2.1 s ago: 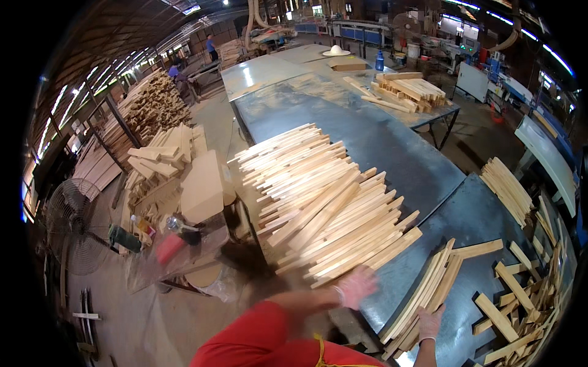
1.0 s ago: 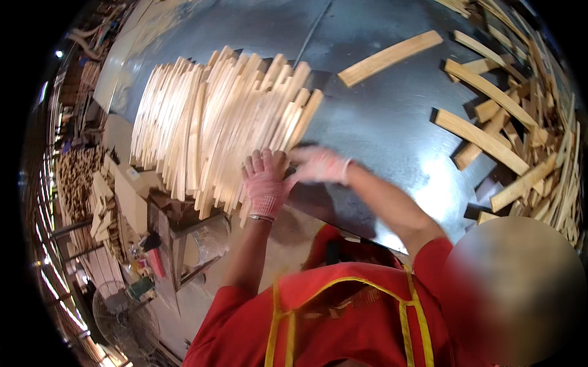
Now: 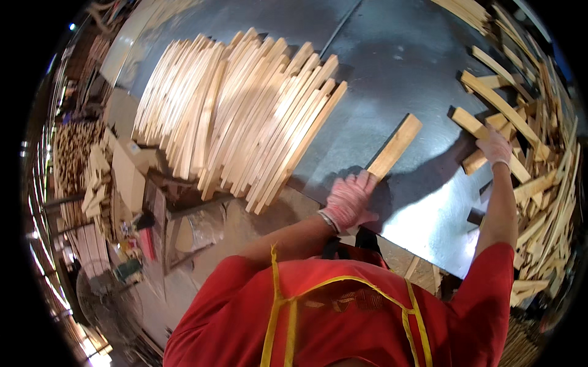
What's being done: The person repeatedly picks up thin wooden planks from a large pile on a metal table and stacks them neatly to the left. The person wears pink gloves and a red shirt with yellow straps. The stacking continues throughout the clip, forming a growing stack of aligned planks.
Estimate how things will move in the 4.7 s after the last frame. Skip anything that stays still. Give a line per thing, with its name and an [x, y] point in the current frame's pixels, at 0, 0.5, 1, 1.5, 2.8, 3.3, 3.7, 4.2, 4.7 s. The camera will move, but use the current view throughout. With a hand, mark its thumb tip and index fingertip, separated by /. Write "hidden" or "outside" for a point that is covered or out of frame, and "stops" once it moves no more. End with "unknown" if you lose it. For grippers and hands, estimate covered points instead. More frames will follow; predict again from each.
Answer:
thin wooden plank: [381, 163] [322, 139] [307, 156] [307, 156] hidden hidden hidden hidden hidden
thin wooden plank: [492, 144] [375, 150] [331, 157] [325, 157] [325, 157] hidden hidden hidden hidden
thin wooden plank: [487, 151] [487, 151] [487, 151] [382, 215] [394, 152] [359, 151] [363, 141] [327, 110] hidden
pale wooden plank: hidden hidden hidden [251, 100] [284, 124] [208, 112] [199, 120] hidden hidden
left hand: [371, 208]/[371, 178] [312, 172]/[305, 158] [285, 150]/[274, 137] [251, 93]/[249, 94] [277, 153]/[272, 144] [207, 139]/[194, 125] [198, 129]/[195, 124] [237, 145]/[233, 138] [240, 146]/[233, 128]
right hand: [483, 145]/[489, 122] [374, 102]/[384, 114] [315, 58]/[324, 44] [368, 230]/[363, 208] [363, 153]/[366, 157] [328, 163]/[351, 151] [343, 152]/[370, 142] [304, 129]/[330, 123] [350, 181]/[362, 157]

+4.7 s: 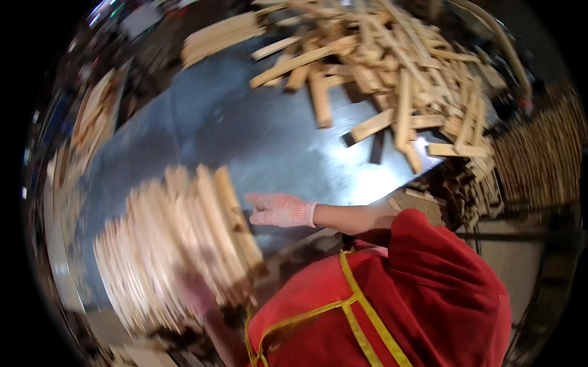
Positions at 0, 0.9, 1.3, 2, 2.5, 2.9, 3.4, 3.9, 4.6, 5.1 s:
thin wooden plank: hidden [386, 169] [309, 192] [244, 198] [276, 200] [227, 221] hidden hidden hidden hidden
thin wooden plank: hidden [398, 125] [310, 175] [251, 194] [279, 196] [232, 221] hidden hidden hidden hidden
thin wooden plank: hidden [382, 111] [382, 111] [307, 134] [282, 192] [248, 212] hidden hidden hidden hidden
thin wooden plank: hidden hidden hidden hidden hidden [303, 62] [318, 88] [327, 95] [276, 184] [263, 188]
thin wooden plank: [458, 150] [458, 150] [458, 150] [458, 150] [458, 150] [458, 150] [450, 158] [446, 142] [303, 188] [276, 195]
left hand: [191, 271]/[177, 265] [386, 173]/[376, 163] [321, 198]/[317, 193] [265, 228]/[244, 220] [267, 265]/[262, 248] [266, 250]/[243, 233] [334, 146]/[315, 131] [342, 133]/[329, 125] [308, 229]/[287, 216] [297, 233]/[272, 223]
right hand: [254, 221]/[252, 201] [396, 119]/[393, 121] [311, 167]/[308, 170] [317, 142]/[308, 125] [282, 212]/[286, 184] [254, 225]/[248, 208] [473, 151]/[474, 160] [451, 127]/[456, 126] [299, 188]/[297, 175] [279, 136]/[265, 122]

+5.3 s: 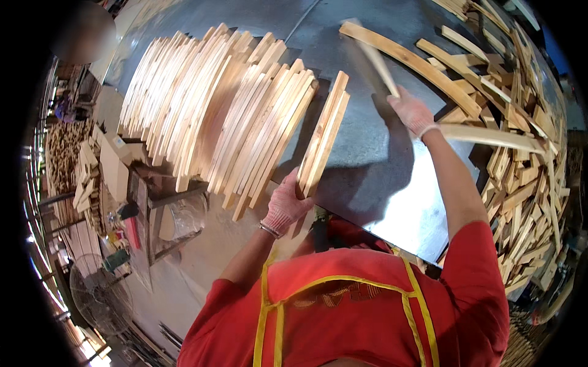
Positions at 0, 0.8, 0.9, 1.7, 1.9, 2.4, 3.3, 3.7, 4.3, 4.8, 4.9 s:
thin wooden plank: [320, 133] [299, 127] hidden hidden hidden hidden hidden hidden hidden hidden hidden
thin wooden plank: [327, 147] [313, 129] hidden hidden hidden hidden hidden hidden hidden hidden hidden
thin wooden plank: [381, 72] [321, 129] [316, 127] [320, 143] [320, 143] [320, 143] hidden hidden hidden hidden hidden
long curved wooden plank: [413, 63] [413, 63] [413, 63] [413, 63] [413, 63] [413, 63] [413, 63] [413, 63] [327, 159] [331, 155] [331, 155]
long wooden plank: [487, 137] [487, 137] [487, 137] [487, 137] [487, 137] [487, 137] [436, 104] [390, 114] [224, 117] hidden hidden
long pale curved plank: hidden [542, 182] [542, 182] [556, 174] [544, 159] [417, 133] [364, 124] [364, 124] hidden hidden hidden
thin wooden plank: [457, 67] [457, 67] [457, 67] [457, 67] [457, 67] [457, 67] [457, 67] [445, 56] [334, 135] [320, 144] hidden
left hand: [312, 199]/[304, 171] [298, 171]/[291, 149] [294, 158]/[287, 142] [375, 181]/[374, 159] [346, 176]/[344, 147] [316, 170]/[309, 138] [384, 154]/[372, 131] [299, 171]/[303, 158] [233, 153]/[229, 151] [210, 157]/[193, 140] [218, 162]/[201, 144]
right hand: [391, 103]/[398, 96] [335, 70]/[336, 66] [340, 71]/[335, 72] [534, 125]/[542, 118] [523, 139]/[530, 124] [412, 86]/[408, 94] [410, 73]/[410, 78] [449, 70]/[452, 60] [313, 181]/[341, 155] [438, 170]/[451, 157] [478, 189]/[492, 179]

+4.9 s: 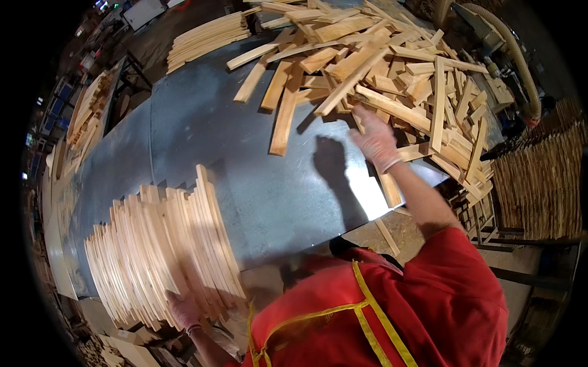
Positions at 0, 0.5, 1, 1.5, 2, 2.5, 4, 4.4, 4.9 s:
thin wooden plank: [352, 81] [378, 106] [346, 161] [426, 66] hidden hidden hidden hidden hidden
thin wooden plank: hidden [355, 88] [355, 88] [355, 88] [321, 116] [225, 235] hidden hidden hidden
thin wooden plank: hidden [442, 106] [442, 106] [442, 106] [427, 117] [340, 150] [257, 197] [244, 225] [244, 225]
long pale curved plank: hidden hidden hidden hidden hidden hidden [311, 81] [295, 179] [248, 226]
left hand: [187, 290]/[168, 286] [316, 207]/[304, 177] [334, 215]/[324, 198] [313, 187]/[298, 166] [318, 156]/[298, 140] [245, 260]/[227, 252] [280, 250]/[261, 238] [248, 284]/[229, 283] [234, 298]/[241, 293]
right hand: [354, 135]/[360, 115] [327, 133]/[329, 114] [337, 206]/[332, 198] [412, 118]/[413, 100] [431, 101]/[436, 100] [342, 171]/[336, 154] [360, 98]/[356, 83] [316, 202]/[313, 184] [262, 219]/[261, 203]

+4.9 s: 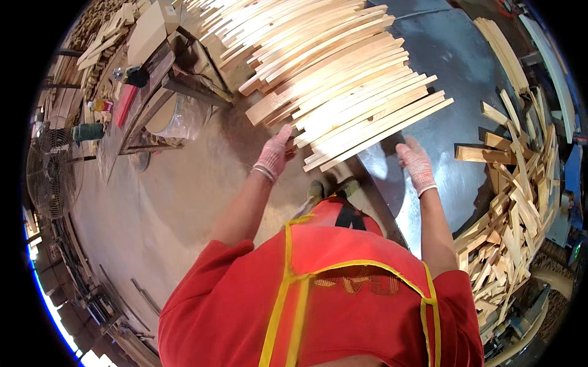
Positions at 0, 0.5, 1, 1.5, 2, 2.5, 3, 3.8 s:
brownish wooden plank: hidden [354, 75] [355, 31] [306, 23] hidden hidden hidden hidden
pale wooden plank: hidden hidden hidden hidden hidden outside outside [284, 17]
left hand: [285, 129]/[290, 135] [300, 109]/[299, 90] [344, 67]/[341, 50] [281, 44]/[280, 34] [230, 43]/[232, 50] [233, 17]/[228, 22] [216, 16]/[216, 18] [257, 40]/[257, 29]
right hand: [397, 146]/[402, 138] [401, 79]/[402, 58] [412, 97]/[421, 89] [366, 130]/[396, 134] [376, 139]/[399, 136] [373, 141]/[395, 142] [364, 131]/[389, 129] [358, 133]/[387, 134]

